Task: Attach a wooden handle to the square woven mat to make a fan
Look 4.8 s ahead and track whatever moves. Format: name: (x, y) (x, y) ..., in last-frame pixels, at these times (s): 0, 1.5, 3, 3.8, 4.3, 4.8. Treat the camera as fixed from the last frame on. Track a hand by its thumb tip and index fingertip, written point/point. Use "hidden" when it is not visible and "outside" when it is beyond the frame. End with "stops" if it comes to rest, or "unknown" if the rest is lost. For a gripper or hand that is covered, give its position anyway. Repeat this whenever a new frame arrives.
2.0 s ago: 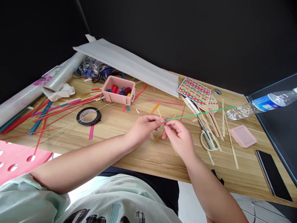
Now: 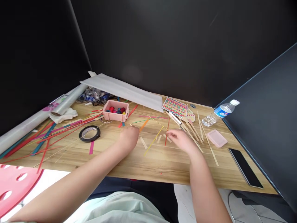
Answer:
wide orange strip: (143, 126) (147, 165) (133, 156) (131, 163) (128, 157) (133, 163)
thin orange sliver: hidden hidden hidden (132, 189) (186, 146) (176, 135)
wide red strip: hidden (136, 143) (125, 146) stops
left hand: (134, 136)/(136, 136) (126, 168)/(124, 161) (137, 173)/(133, 176) (135, 173)/(130, 176) (115, 172)/(112, 175) (133, 168)/(131, 171)
right hand: (170, 135)/(166, 134) (156, 176)/(152, 173) (136, 164)/(137, 162) (134, 169)/(136, 172) (183, 144)/(184, 143) (134, 158)/(134, 162)

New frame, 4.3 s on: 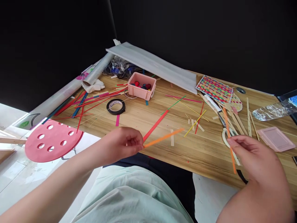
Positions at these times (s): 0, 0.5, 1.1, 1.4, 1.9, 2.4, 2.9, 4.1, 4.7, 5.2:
wide orange strip: (162, 138) (168, 147) (162, 125) (162, 125) (162, 125) (162, 125) (162, 125) (162, 125) (162, 125) (161, 134)
thin orange sliver: (230, 141) (220, 125) stops
wide red strip: (155, 126) (155, 126) (147, 123) (165, 123) (162, 141) (138, 119) (159, 139) (166, 141) (176, 138) (164, 137)
thin red sliver: hidden hidden hidden hidden hidden hidden hidden (149, 141) (118, 111) (120, 110)
left hand: (143, 149)/(140, 151) (165, 151)/(161, 153) (134, 138)/(135, 142) (141, 149)/(145, 150) (166, 143)/(160, 146) (144, 120)/(139, 123) (164, 137)/(159, 140) (156, 141)/(150, 145) (141, 128)/(142, 124) (149, 162)/(152, 157)
right hand: (228, 136)/(227, 136) (167, 140)/(166, 145) (163, 130)/(162, 133) (153, 134)/(152, 134) (158, 150)/(159, 154) (200, 128)/(202, 131) (167, 141)/(166, 142) (163, 147)/(166, 148) (176, 136)/(179, 135) (164, 137)/(165, 137)

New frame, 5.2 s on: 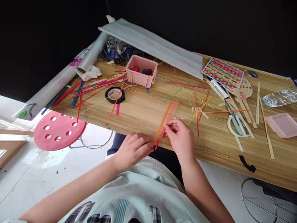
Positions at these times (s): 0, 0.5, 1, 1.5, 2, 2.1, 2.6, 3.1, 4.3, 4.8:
square multicolored woven fan with wooden handle: (223, 73) (223, 73) (223, 73) (223, 73) (223, 73) (223, 73) (223, 73) (223, 73) hidden (211, 93)
wide orange strip: (162, 122) (162, 121) (156, 118) (163, 117) stops
wide red strip: (166, 125) (164, 123) (158, 119) (166, 118) stops
long plain bamboo strip: (266, 128) (266, 128) (266, 128) (266, 128) (266, 128) (266, 128) (268, 110) (272, 112) outside outside
short plain bamboo strip: (239, 142) (239, 142) (239, 142) (239, 142) (243, 136) (241, 140) (238, 139) stops
left hand: (151, 149)/(154, 144) (151, 147)/(153, 143) (153, 146)/(154, 145) (153, 146)/(154, 144) (157, 144)/(158, 143) (158, 144)/(157, 143) (156, 144)/(157, 142) (155, 142)/(157, 141) (156, 140)/(157, 142) (163, 118)/(166, 116)
right hand: (166, 125)/(167, 125) (159, 147)/(155, 141) (159, 145)/(154, 142) (197, 143)/(194, 137) (245, 139)/(241, 135) (254, 136)/(248, 134) (258, 118)/(259, 119) (248, 126)/(247, 125) unknown

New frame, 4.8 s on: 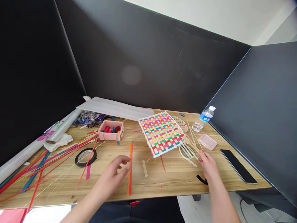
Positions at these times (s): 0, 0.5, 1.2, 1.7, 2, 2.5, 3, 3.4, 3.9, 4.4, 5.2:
square multicolored woven fan with wooden handle: (161, 133) (184, 66) (173, 48) (188, 35) (182, 39) (175, 75) (172, 68) (185, 46) (163, 24) (146, 81) (176, 80)
left hand: (129, 166)/(131, 163) (165, 116)/(168, 115) (154, 106)/(154, 108) (158, 111)/(157, 111) (151, 100)/(149, 97) (149, 101)/(148, 98) (146, 103)/(150, 100) (149, 98)/(144, 91) (147, 99)/(150, 102) (145, 100)/(147, 102) (152, 111)/(155, 103)
right hand: (199, 150)/(201, 158) (178, 123)/(175, 134) (168, 92)/(166, 92) (167, 94)/(169, 99) (162, 96)/(165, 101) (163, 99)/(163, 102) (162, 100)/(164, 104) (161, 99)/(163, 101) (152, 99)/(150, 101) (148, 103)/(149, 106) (155, 100)/(152, 101)

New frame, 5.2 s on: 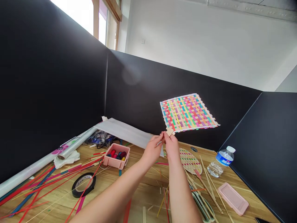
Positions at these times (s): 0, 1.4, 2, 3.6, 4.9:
square multicolored woven fan with wooden handle: (187, 113) (201, 97) (171, 115) (159, 100) (153, 107)
round woven fan: (190, 161) (190, 161) (190, 161) (188, 159) (207, 122)
left hand: (162, 143)/(166, 135) (142, 133)/(144, 128) (138, 125)/(136, 121) (160, 142)/(160, 142) (151, 141)/(151, 140)
right hand: (166, 131)/(163, 131) (186, 131)/(181, 130) (180, 134)/(175, 136) (198, 161)/(200, 160) (182, 138)/(180, 137)

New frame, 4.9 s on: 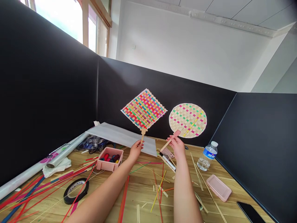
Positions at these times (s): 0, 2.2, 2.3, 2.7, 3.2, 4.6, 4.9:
square multicolored woven fan with wooden handle: (144, 110) (135, 107) (135, 108) (144, 103) (136, 104) (147, 100) (145, 100)
round woven fan: (188, 121) hidden (158, 127) (163, 123) (153, 126) (178, 113) (180, 111)
left hand: (143, 142)/(143, 141) (141, 138)/(141, 137) (142, 138)/(142, 136) (141, 137)/(142, 134) (140, 137)/(141, 133) stops

